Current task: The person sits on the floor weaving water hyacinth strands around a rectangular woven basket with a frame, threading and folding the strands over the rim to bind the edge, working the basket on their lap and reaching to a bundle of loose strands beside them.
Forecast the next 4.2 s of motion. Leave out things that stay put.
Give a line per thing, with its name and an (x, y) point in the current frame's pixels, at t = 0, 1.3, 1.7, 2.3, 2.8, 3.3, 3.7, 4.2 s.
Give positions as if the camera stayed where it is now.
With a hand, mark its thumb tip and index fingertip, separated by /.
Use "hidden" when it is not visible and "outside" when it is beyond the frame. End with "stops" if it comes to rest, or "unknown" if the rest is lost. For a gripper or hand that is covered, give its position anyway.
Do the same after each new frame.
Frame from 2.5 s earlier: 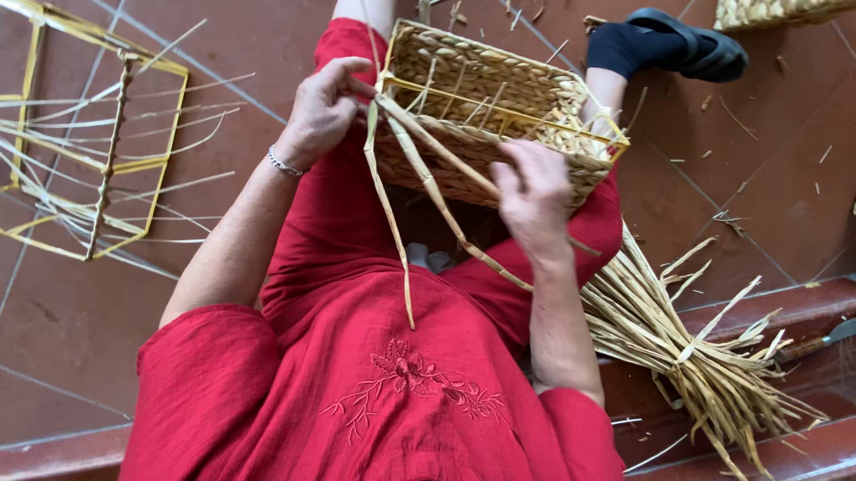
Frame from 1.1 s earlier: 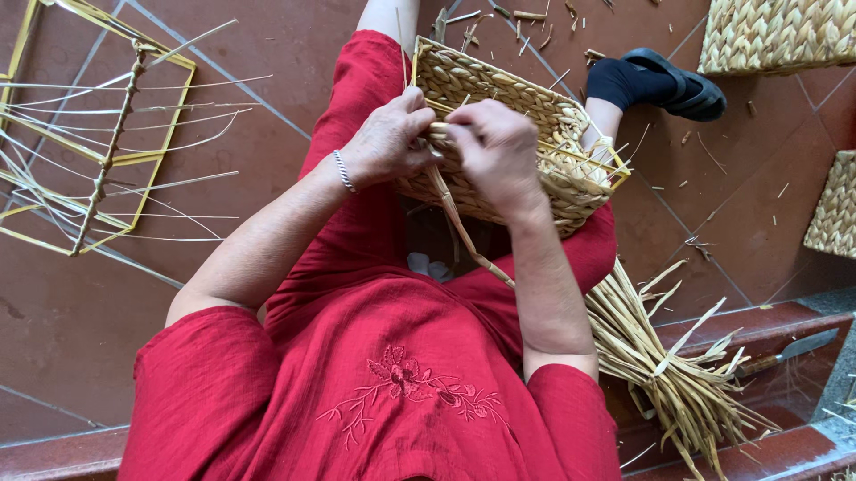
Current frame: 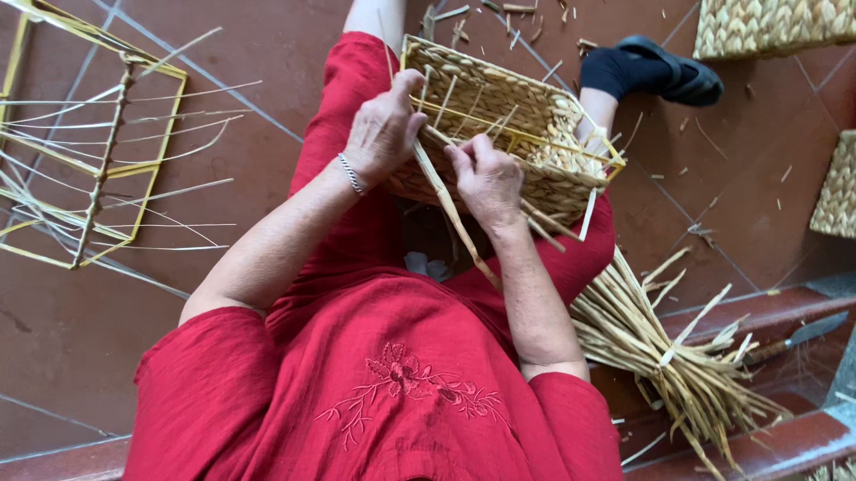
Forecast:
rectangular woven basket with yellow frame: (502, 134) (483, 147) (486, 135) (487, 133) (490, 130) (486, 129) stops
left hand: (420, 116)/(418, 90) (383, 131)/(408, 118) (414, 154)/(418, 130) (403, 140)/(406, 134) (415, 114)/(419, 81) (418, 151)/(435, 129) (425, 146)/(432, 132) (412, 105)/(410, 96)
right hand: (452, 148)/(465, 154) (449, 181)/(457, 184) (459, 133)/(474, 137) (435, 126)/(459, 127) (443, 144)/(460, 142) (446, 181)/(455, 170) (497, 166)/(484, 165) (646, 160)/(615, 151)

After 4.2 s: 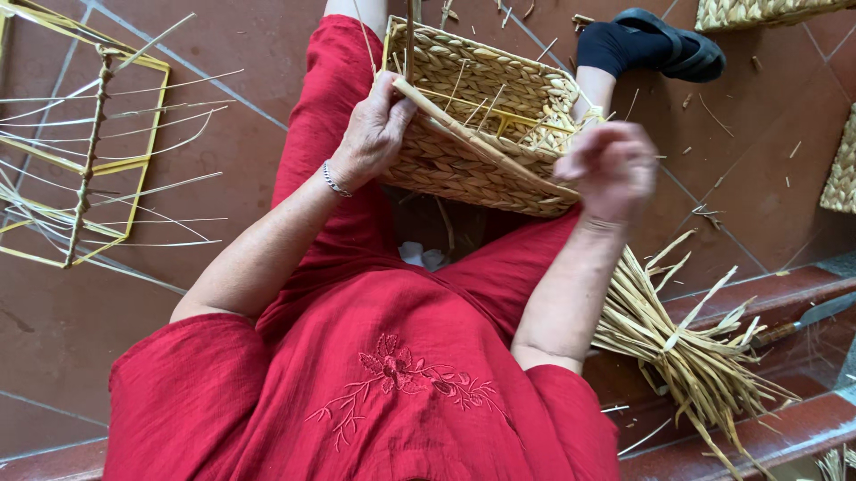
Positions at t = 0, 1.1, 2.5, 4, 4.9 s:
rectangular woven basket with yellow frame: (488, 118) (490, 118) (489, 118) (477, 135) (482, 125)
left hand: (413, 96)/(411, 87) (434, 147)/(446, 124) (435, 114)/(447, 87) (431, 127)/(431, 112) (444, 135)/(445, 125)
right hand: (661, 147)/(628, 137) (440, 153)/(435, 140) (460, 161)/(478, 142) (437, 158)/(440, 144) (493, 132)/(508, 124)

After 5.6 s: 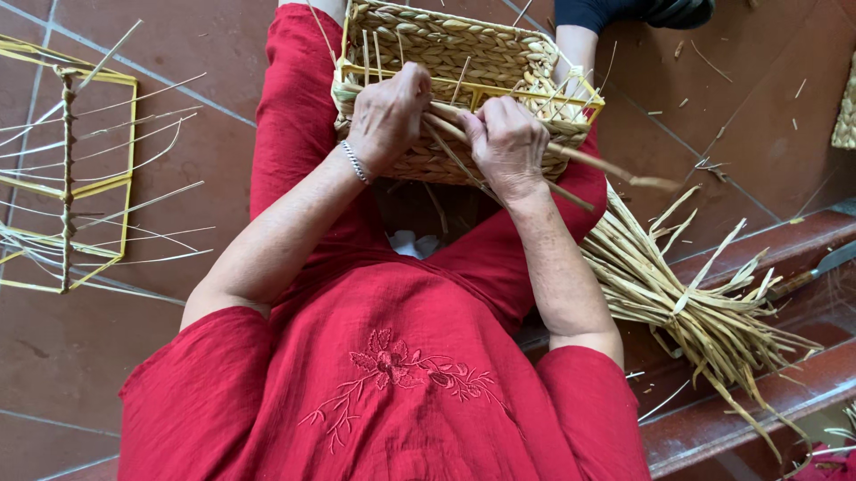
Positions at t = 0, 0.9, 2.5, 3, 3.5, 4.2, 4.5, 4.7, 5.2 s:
rectangular woven basket with yellow frame: (461, 94) (459, 91) (464, 112) (460, 106) (462, 98) (455, 105) stops
left hand: (428, 96)/(423, 85) (424, 128)/(459, 88) (464, 93)/(479, 65) (456, 105)/(472, 68) (446, 104)/(463, 73) (440, 108)/(443, 105) (430, 102)/(423, 97) (438, 103)/(430, 103) (471, 112)/(468, 107)
right hand: (460, 116)/(484, 124) (480, 139)/(485, 123) (463, 135)/(478, 128) (539, 167)/(545, 153) (445, 132)/(453, 118) (446, 129)/(462, 112) (448, 136)/(450, 118) (449, 141)/(447, 119) (455, 141)/(462, 129)

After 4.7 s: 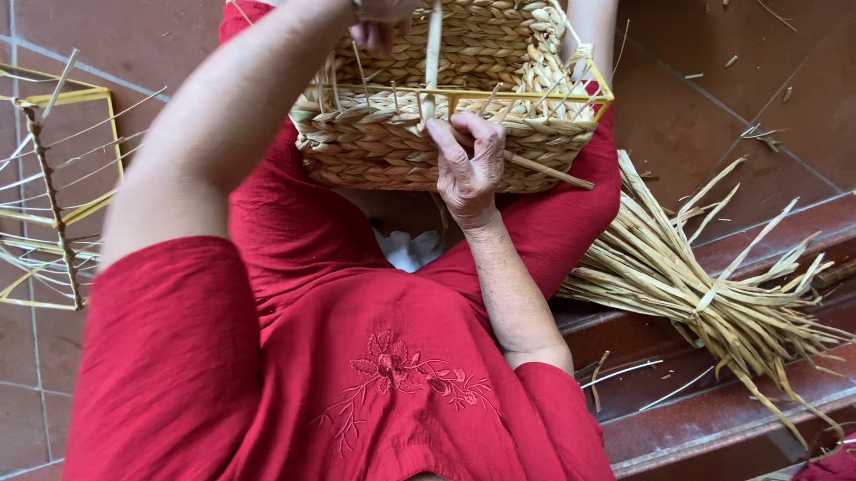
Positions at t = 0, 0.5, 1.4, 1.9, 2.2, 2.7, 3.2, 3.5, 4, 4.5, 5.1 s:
rectangular woven basket with yellow frame: (448, 94) (451, 95) (446, 97) (446, 98) (451, 92) (445, 92) (436, 91) (416, 82) (380, 60) (375, 46) (435, 83)
long dried water hyacinth strand: hidden hidden hidden hidden hidden hidden hidden hidden hidden (640, 251) (608, 219)
left hand: (430, 86)/(422, 85) (468, 95)/(466, 86) (453, 126)/(492, 66) (283, 49)/(288, 31) (332, 81)/(329, 66) (301, 74)/(294, 39) (290, 91)/(281, 43) (270, 38)/outside (242, 30)/(254, 33) (241, 47)/(242, 39) (396, 108)/(425, 84)
right hand: (440, 139)/(432, 119) (446, 139)/(450, 129) (500, 118)/(505, 101) (480, 83)/(481, 77) (450, 122)/(456, 114) (553, 142)/(584, 161) (589, 114)/(592, 133) (554, 142)/(554, 161) (591, 190)/(591, 200) (606, 193)/(611, 194) (818, 206)/(816, 200)

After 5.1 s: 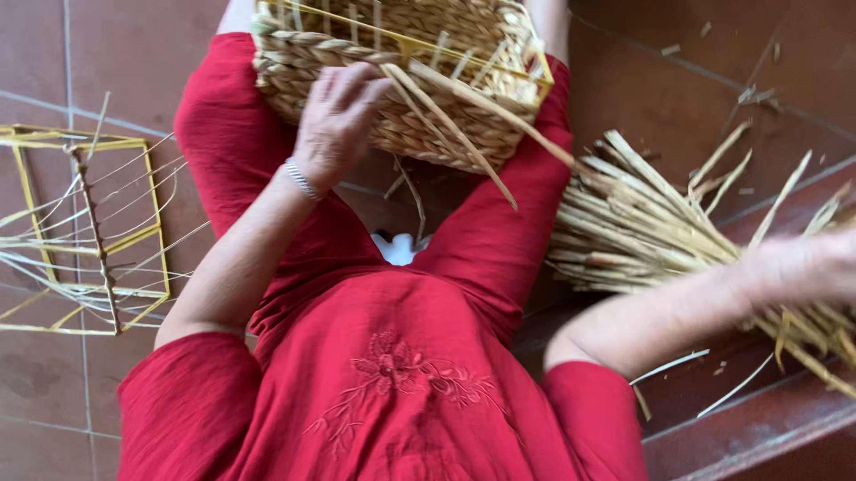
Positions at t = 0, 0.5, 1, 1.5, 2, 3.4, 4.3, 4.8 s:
rectangular woven basket with yellow frame: (399, 77) (400, 67) (402, 67) (397, 61) (397, 60) (394, 63) stops
long dried water hyacinth strand: (602, 190) (545, 149) (544, 154) (571, 174) (547, 164) (552, 188) (594, 139) (585, 139)
left hand: (368, 108)/(387, 78) (390, 103)/(403, 80) (411, 99)/(423, 67) (425, 78)/(426, 61) (425, 57)/(413, 46) (433, 65)/(439, 35) (451, 101)/(454, 79) (443, 104)/(448, 89)
right hand: (817, 122)/(816, 119) (440, 78)/(449, 79) (446, 82)/(452, 77) (476, 92)/(480, 80) (438, 63)/(444, 56) (465, 98)/(481, 96) (487, 86)/(500, 82) (474, 84)/(500, 79)

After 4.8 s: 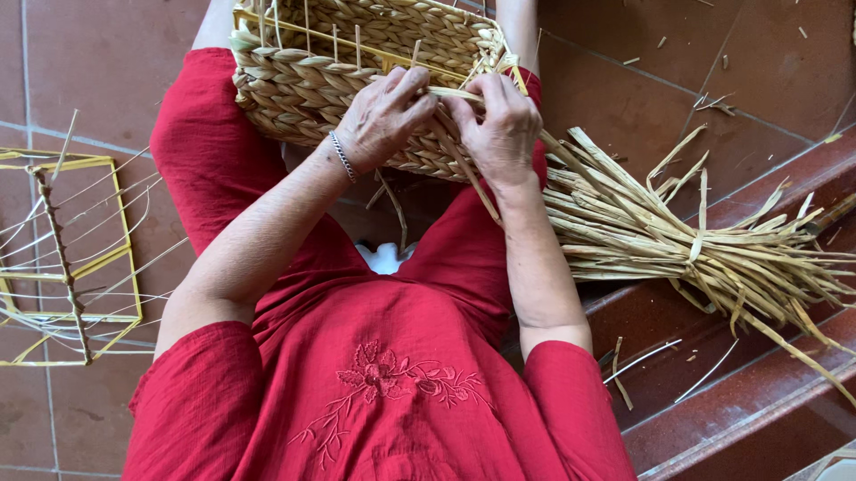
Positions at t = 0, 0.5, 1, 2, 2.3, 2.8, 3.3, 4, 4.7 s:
long dried water hyacinth strand: (556, 147) (536, 169) (533, 150) (539, 155) (567, 164) (562, 178) (528, 151) (509, 158) (554, 177)
left hand: (421, 116)/(426, 102) (417, 90)/(416, 85) (430, 94)/(448, 58) (426, 118)/(467, 86) (454, 139)/(469, 81) (441, 123)/(445, 108) (464, 105)/(470, 91) (449, 105)/(444, 96) (444, 89)/(438, 65)
right hand: (450, 97)/(474, 92) (449, 108)/(471, 118) (445, 152)/(466, 130) (455, 128)/(453, 124) (470, 102)/(463, 96) (461, 100)/(471, 99) (597, 55)/(619, 53) (498, 103)/(525, 76) (492, 129)/(505, 130)

